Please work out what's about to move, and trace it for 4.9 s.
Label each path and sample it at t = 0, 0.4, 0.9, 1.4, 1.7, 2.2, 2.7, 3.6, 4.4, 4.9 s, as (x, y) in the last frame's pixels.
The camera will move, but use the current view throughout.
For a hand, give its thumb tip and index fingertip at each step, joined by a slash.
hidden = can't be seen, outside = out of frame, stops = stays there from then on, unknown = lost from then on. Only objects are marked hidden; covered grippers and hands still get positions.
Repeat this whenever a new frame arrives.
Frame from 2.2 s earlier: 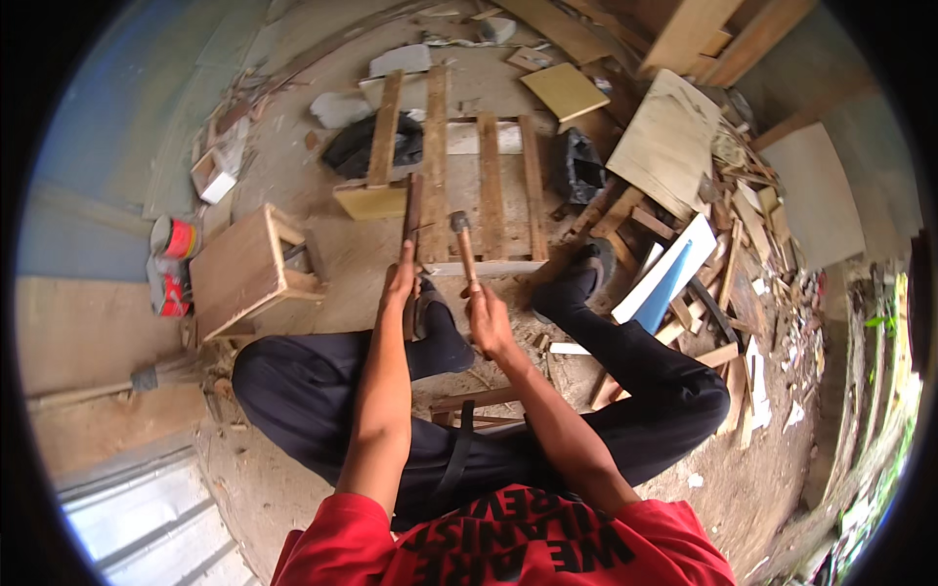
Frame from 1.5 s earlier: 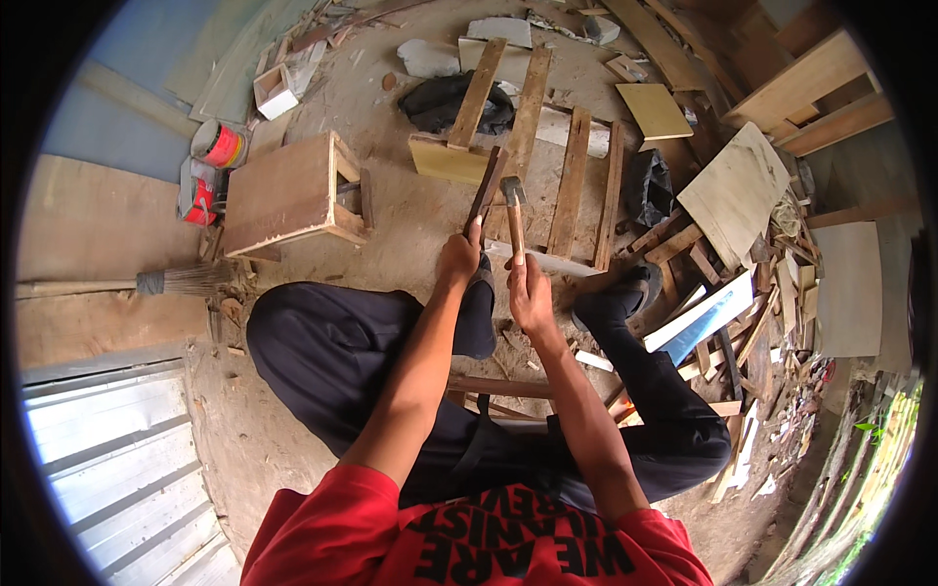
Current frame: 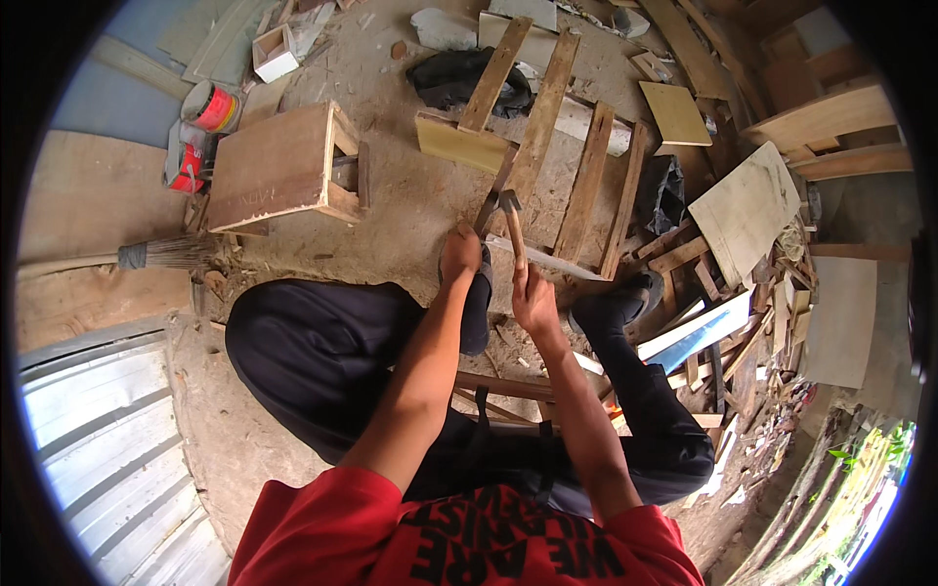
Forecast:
claw hammer with wooden handle: (516, 237) (516, 234) (552, 253) (678, 276) (694, 294) (668, 283) (766, 372) (693, 385) (733, 396) (717, 397)
dark brown wooden strip with nail: (485, 215) (483, 214) (472, 199) (549, 160) (713, 211) (701, 294) (756, 350) (769, 339) (762, 351) (760, 351)
left hand: (462, 222)/(470, 241) (461, 225)/(466, 241) (452, 213)/(464, 238) (529, 145)/(556, 201) (727, 237)/(714, 288) (793, 317)/(783, 310) (823, 292)/(778, 316) (828, 292)/(777, 331) (829, 287)/(772, 321) (830, 284)/(774, 315)
right hand: (522, 262)/(523, 277) (525, 260)/(525, 277) (550, 279)/(540, 300) (629, 290)/(621, 302) (625, 307)/(659, 289) (631, 303)/(650, 302) (744, 396)/(725, 381) (686, 425)/(669, 429) (720, 436)/(696, 437) (707, 439)/(680, 436)

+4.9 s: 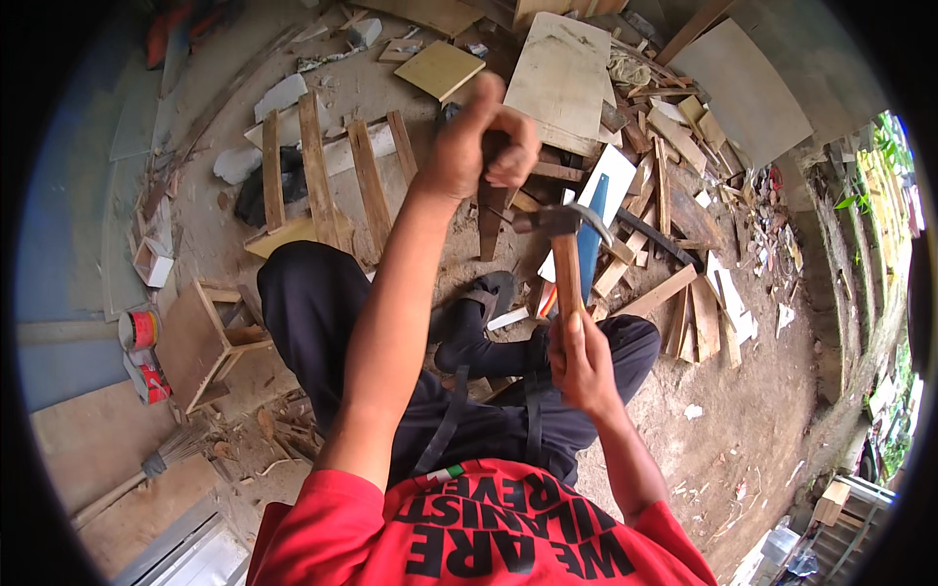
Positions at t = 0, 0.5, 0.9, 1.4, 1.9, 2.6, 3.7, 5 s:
claw hammer with wooden handle: (567, 268) (552, 308) (545, 296) (551, 302) (551, 304) (525, 271) (486, 230) (486, 233)
dark brown wooden strip with nail: (492, 202) (403, 194) (385, 229) (357, 181) (376, 243) (383, 245) (384, 253) (389, 252)
left hand: (479, 73)/(491, 157) (283, 155)/(333, 103) (363, 221)/(351, 215) (382, 132)/(349, 132) (425, 234)/(414, 200) (426, 242)/(411, 227) (428, 245)/(418, 236) (423, 247)/(417, 238)
right hand: (585, 315)/(564, 331) (545, 322)/(540, 336) (538, 305)/(536, 323) (541, 307)/(540, 324) (537, 310)/(537, 327) (514, 291)/(508, 305) (481, 252)/(488, 262) (494, 253)/(481, 273)

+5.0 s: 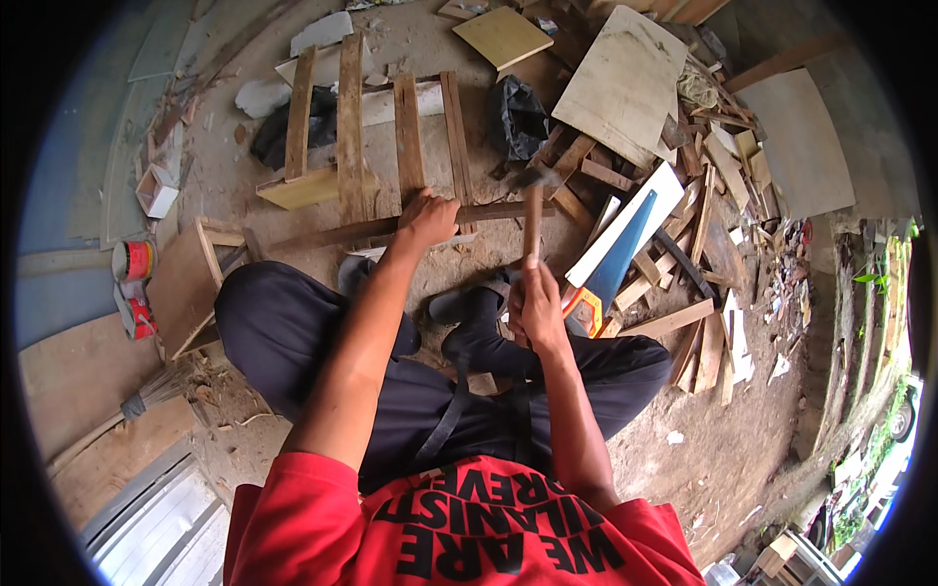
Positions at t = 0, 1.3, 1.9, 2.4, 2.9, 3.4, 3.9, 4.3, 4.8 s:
claw hammer with wooden handle: (532, 234) (535, 241) (564, 238) (522, 248) (562, 235) (564, 228) (528, 243) (544, 240) (554, 225)
right hand: (537, 259)/(517, 275) (541, 267)/(520, 292) (557, 261)/(532, 285) (536, 270)/(519, 299) (557, 262)/(532, 286) (553, 259)/(529, 281) (540, 257)/(524, 286) (552, 253)/(527, 279) (552, 254)/(531, 284)

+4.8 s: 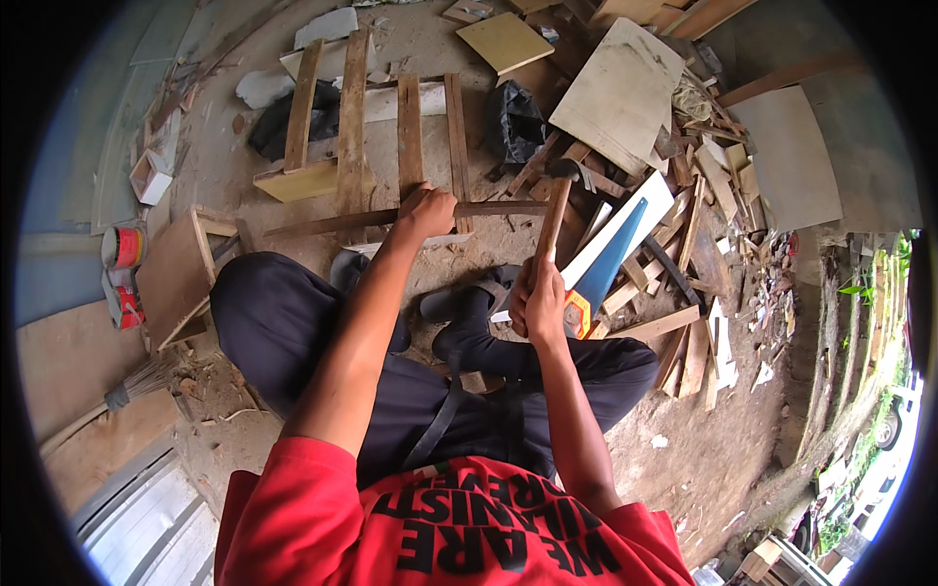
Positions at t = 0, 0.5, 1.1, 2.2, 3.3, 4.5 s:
claw hammer with wooden handle: (551, 227) (522, 242) (582, 222) (556, 245) (567, 290) (530, 287)
dark brown wooden strip with nail: (410, 214) (410, 216) (410, 215) (414, 213) (433, 195) (405, 226)
left hand: (446, 215)/(443, 213) (445, 218)/(444, 213) (444, 213)/(444, 213) (445, 213)/(445, 212) (462, 202)/(441, 202) (447, 235)/(437, 214)
right hand: (548, 255)/(527, 283) (541, 261)/(521, 286) (561, 258)/(535, 279) (546, 277)/(525, 303) (550, 318)/(532, 327) (519, 318)/(509, 332)

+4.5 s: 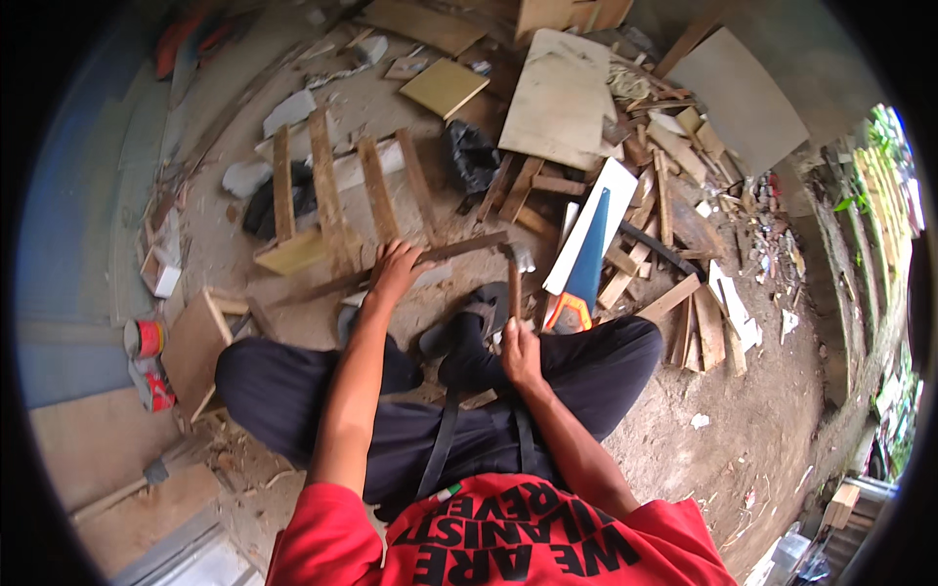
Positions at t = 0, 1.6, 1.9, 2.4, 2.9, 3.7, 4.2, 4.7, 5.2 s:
claw hammer with wooden handle: (514, 290) (376, 273) (431, 216) (436, 235) (434, 243) (444, 253) (466, 252) (466, 261) (470, 243)
dark brown wooden strip with nail: (393, 265) (398, 254) (376, 260) (368, 262) (362, 244) (377, 247) (371, 249) (387, 242) (363, 246)
left hand: (431, 264)/(419, 249) (420, 261)/(410, 246) (382, 247)/(361, 239) (330, 257)/(334, 285) (294, 228)/(294, 247) (401, 237)/(394, 234) (407, 237)/(397, 243) (422, 227)/(415, 236) (389, 237)/(335, 249)
right hand: (512, 320)/(508, 337) (362, 304)/(359, 302) (399, 252)/(400, 258) (415, 259)/(412, 278) (415, 269)/(415, 280) (423, 277)/(428, 290) (462, 270)/(459, 297) (456, 283)/(448, 310) (446, 246)/(441, 268)

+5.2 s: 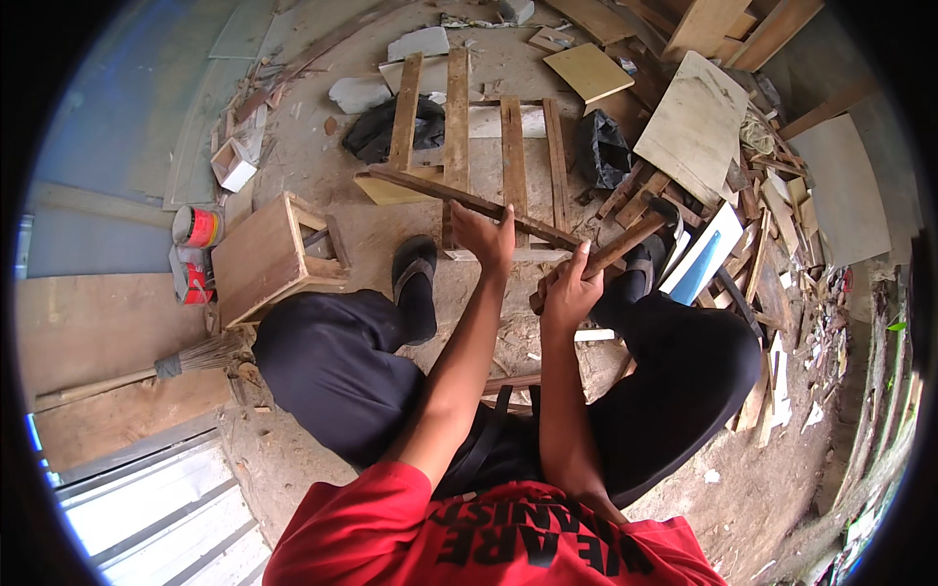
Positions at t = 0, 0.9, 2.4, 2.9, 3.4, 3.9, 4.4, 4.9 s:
claw hammer with wooden handle: (613, 249) (602, 253) (631, 269) (579, 254) (566, 265) (572, 289) (540, 272) (557, 277)
dark brown wooden strip with nail: (491, 209) (498, 216) (549, 125) (506, 166) (510, 179) stops
left hand: (512, 207)/(451, 200) (519, 208)/(488, 205) (549, 75)/(543, 74) (519, 133)/(508, 149) (517, 161)/(503, 163) stops
right hand: (589, 244)/(575, 263) (582, 248)/(569, 270) (612, 273)/(580, 292) (563, 279)/(548, 301) (551, 295)/(536, 314) (549, 308)/(537, 323) (538, 303)/(532, 321) (546, 304)/(537, 319)

